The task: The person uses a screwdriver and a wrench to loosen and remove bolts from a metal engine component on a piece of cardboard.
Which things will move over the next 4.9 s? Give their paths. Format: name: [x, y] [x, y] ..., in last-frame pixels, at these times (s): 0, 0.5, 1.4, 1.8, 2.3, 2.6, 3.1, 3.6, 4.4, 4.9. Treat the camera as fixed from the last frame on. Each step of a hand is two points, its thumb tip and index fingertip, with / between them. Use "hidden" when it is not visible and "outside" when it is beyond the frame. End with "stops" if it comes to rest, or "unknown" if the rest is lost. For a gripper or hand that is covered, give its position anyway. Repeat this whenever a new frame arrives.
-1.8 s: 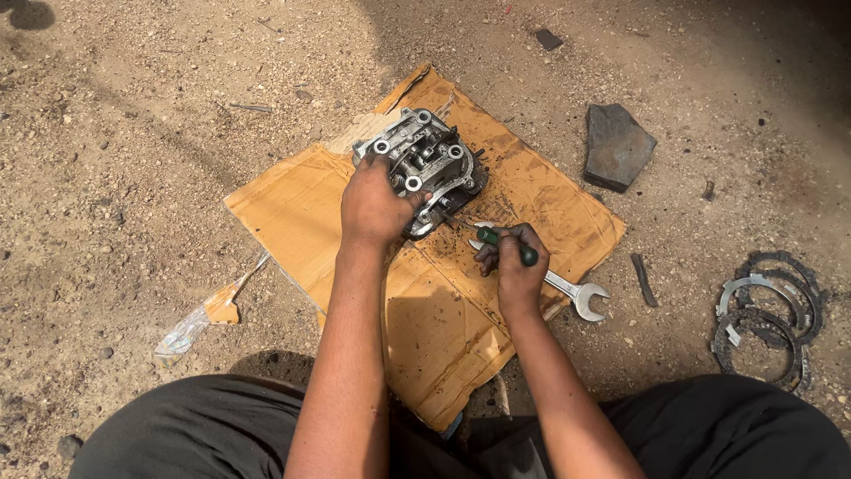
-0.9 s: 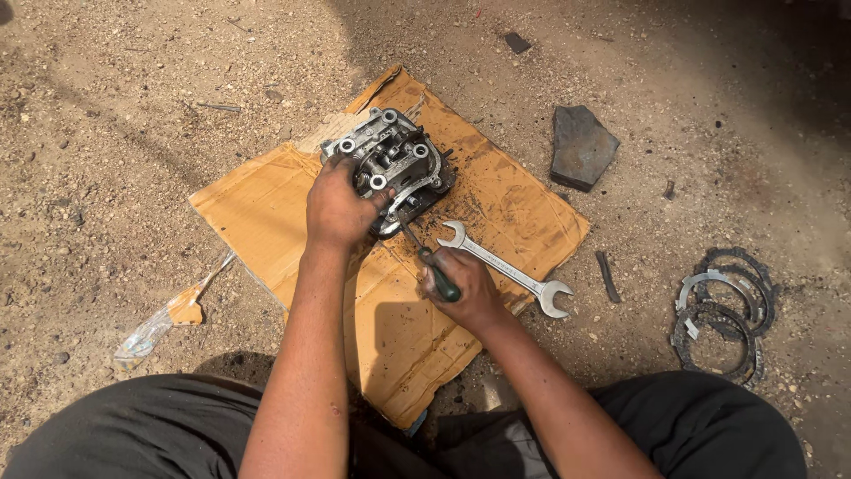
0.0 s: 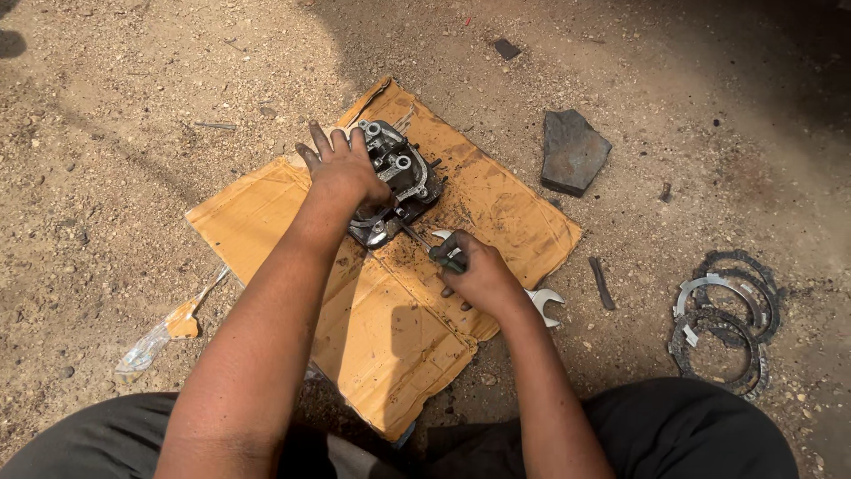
green-handled screwdriver: [432, 250] [422, 237] [404, 242] [389, 231] [392, 245] [391, 251] [391, 252] [393, 253] [396, 257] [402, 253]
left hand: [385, 202]/[349, 128] [400, 197]/[363, 130] [398, 190]/[357, 128] [400, 191]/[357, 127] [404, 193]/[357, 125] [402, 192]/[356, 134] [412, 193]/[361, 134] [413, 187]/[364, 127] [408, 189]/[360, 127] [405, 196]/[364, 130]
right hand: [445, 275]/[447, 252] [431, 262]/[424, 242] [427, 263]/[416, 241] [385, 236]/[390, 218] [415, 273]/[408, 244] [416, 278]/[410, 259] [411, 265]/[409, 245] [416, 278]/[415, 258] [428, 283]/[412, 252] [424, 276]/[419, 265]

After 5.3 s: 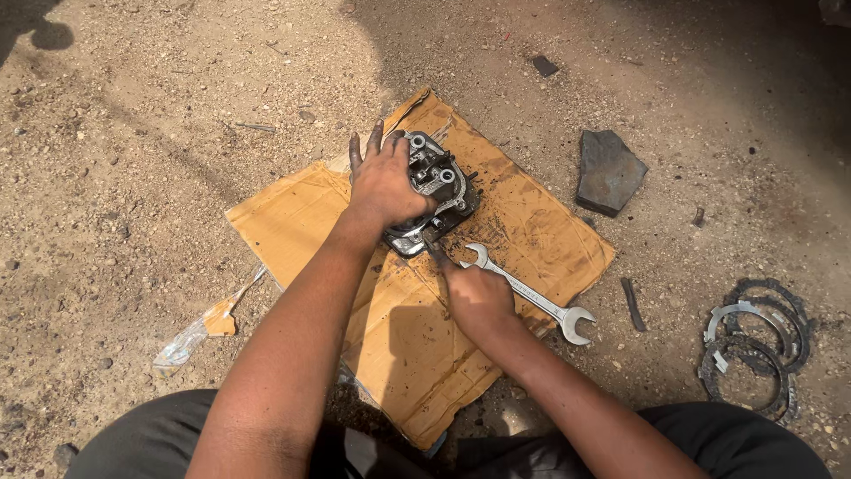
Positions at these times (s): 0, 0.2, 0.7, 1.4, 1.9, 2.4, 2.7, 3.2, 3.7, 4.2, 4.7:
metal engine cylinder head: [424, 192] [412, 187] [425, 179] [409, 180] [414, 197] [402, 174] [413, 192] [422, 194] [418, 212] [415, 209] [416, 195]
green-handled screwdriver: [439, 258] [471, 277] [564, 251] [529, 228] [538, 236] stops
left hand: [431, 209]/[398, 138] [413, 205]/[392, 135] [426, 224]/[422, 159] [426, 192]/[367, 131] [368, 188]/[382, 192] [328, 169]/[344, 168] [350, 181]/[344, 172] [359, 179]/[354, 171] [371, 192]/[378, 195] [363, 209]/[354, 213] [347, 175]/[341, 197]
right hand: [451, 280]/[445, 266] [479, 294]/[474, 268] [549, 258]/[556, 238] [515, 236]/[536, 214] [480, 203]/[481, 187] [496, 193]/[488, 189] [506, 201]/[498, 200] [515, 191]/[503, 195] [500, 205]/[491, 211] [479, 211]/[478, 221] [484, 198]/[484, 214]

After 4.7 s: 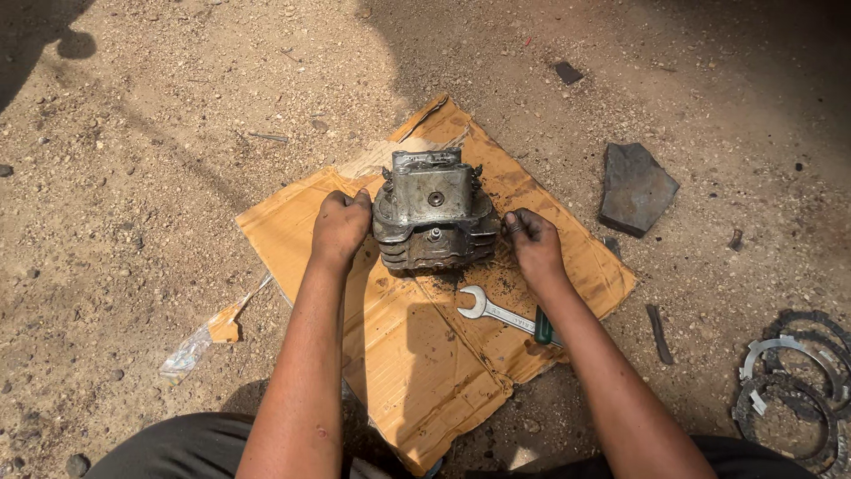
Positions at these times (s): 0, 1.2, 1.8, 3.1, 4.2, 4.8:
green-handled screwdriver: [544, 314] [544, 314] [544, 314] [435, 248] [440, 271] [421, 273]
left hand: [362, 192]/[356, 214] [359, 192]/[365, 209] [361, 169]/[359, 174] [364, 177]/[381, 174] [368, 182]/[391, 181] [375, 191]/[362, 178]
right hand: [504, 217]/[504, 234] [505, 210]/[503, 226] [512, 221]/[527, 233] [454, 271]/[453, 255] [446, 282]/[453, 262] [447, 310]/[451, 286]

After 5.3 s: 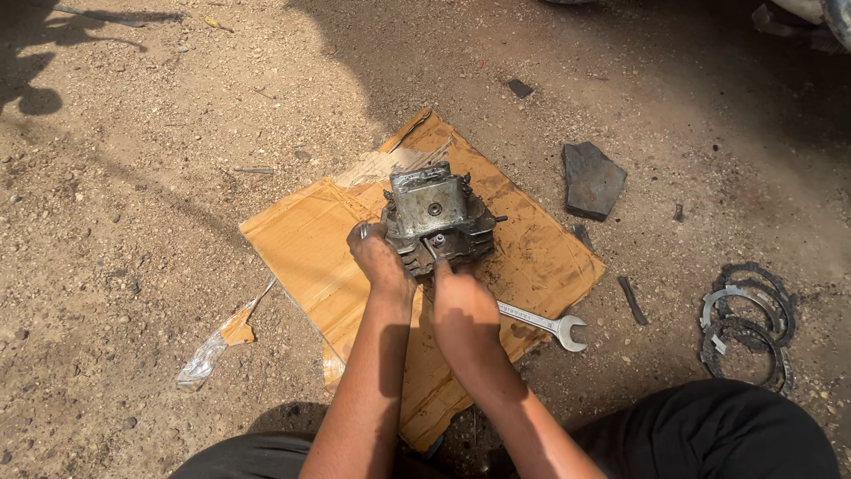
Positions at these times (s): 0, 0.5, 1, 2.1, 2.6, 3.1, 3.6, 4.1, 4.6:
metal engine cylinder head: [437, 220] [438, 219] [436, 219] [461, 248] stops
green-handled screwdriver: [437, 261] [445, 262] [438, 273] [509, 290] [505, 306] [523, 317] [520, 329] [506, 336] [516, 318]
left hand: [382, 227]/[368, 219] [381, 227]/[363, 219] [380, 233]/[366, 222] [397, 230]/[386, 245] [399, 259]/[411, 270] [396, 254]/[416, 263] [395, 254]/[414, 269] stops
right hand: [452, 289]/[449, 273] [474, 282]/[471, 283] [458, 304]/[458, 310] [535, 316]/[531, 304] [517, 344]/[514, 343] [529, 351]/[533, 335] [517, 333]/[511, 327] [522, 361]/[515, 334] [521, 348]/[522, 337]

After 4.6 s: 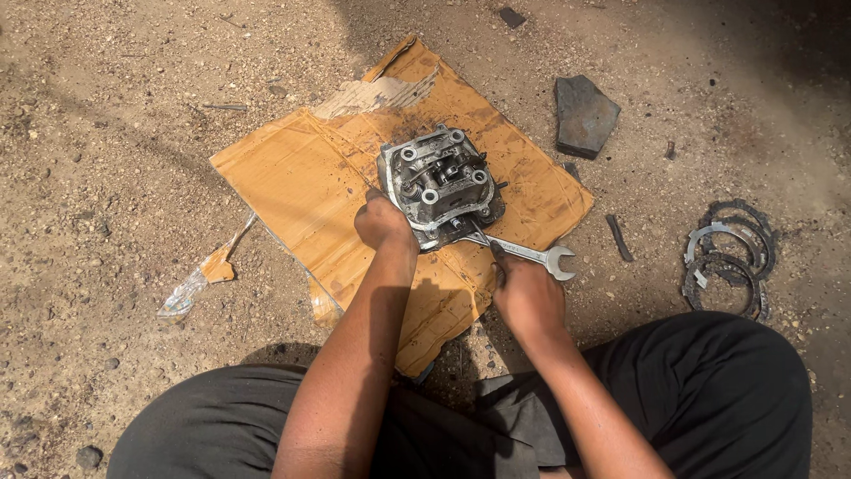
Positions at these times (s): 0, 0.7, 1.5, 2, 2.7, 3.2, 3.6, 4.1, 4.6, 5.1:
metal engine cylinder head: [439, 188] [439, 188] [428, 179] [439, 177] [438, 231] [434, 205] [454, 199] [426, 194] [434, 197] [429, 186]
green-handled screwdriver: [493, 250] [473, 260] [466, 241] [464, 240] [458, 260] [441, 213] [475, 245] [464, 240] [471, 260] [481, 246]
left hand: [372, 192]/[392, 207] [373, 191]/[389, 202] [387, 152]/[359, 143] [445, 200]/[383, 139] [430, 252]/[353, 228] [410, 231]/[368, 243] [424, 228]/[425, 233] [412, 234]/[413, 229] [437, 245]/[394, 205] [434, 241]/[389, 201]
right hand: [497, 280]/[498, 270] [485, 282]/[488, 271] [473, 267]/[469, 262] [473, 268]/[466, 249] [463, 284]/[460, 266] [449, 242]/[454, 228] [472, 263]/[472, 251] [464, 254]/[465, 249] [466, 276]/[468, 250] [483, 261]/[481, 239]

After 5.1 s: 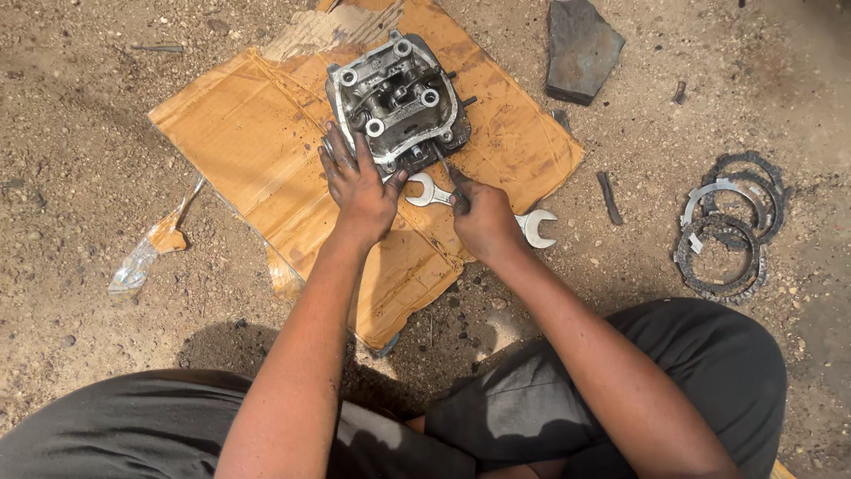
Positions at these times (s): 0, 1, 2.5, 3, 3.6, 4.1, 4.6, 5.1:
metal engine cylinder head: [398, 109] [399, 91] [393, 89] [400, 93] [404, 99] [414, 91] [404, 95] [401, 100]
green-handled screwdriver: [453, 180] [424, 194] [379, 206] [419, 203] [383, 216] [447, 219] [499, 188] [448, 197]
left hand: [404, 174]/[351, 127] [402, 165]/[362, 118] [381, 163]/[356, 116] [386, 164]/[357, 114] [374, 159]/[367, 117] [385, 143]/[371, 112] [386, 143]/[366, 114] [389, 153]/[365, 111]
right hand: [455, 197]/[455, 172] [428, 213]/[427, 214] [370, 221]/[394, 200] [409, 216]/[408, 224] [367, 224]/[398, 198] [429, 221]/[440, 207] [488, 210]/[502, 190] [451, 220]/[451, 217]

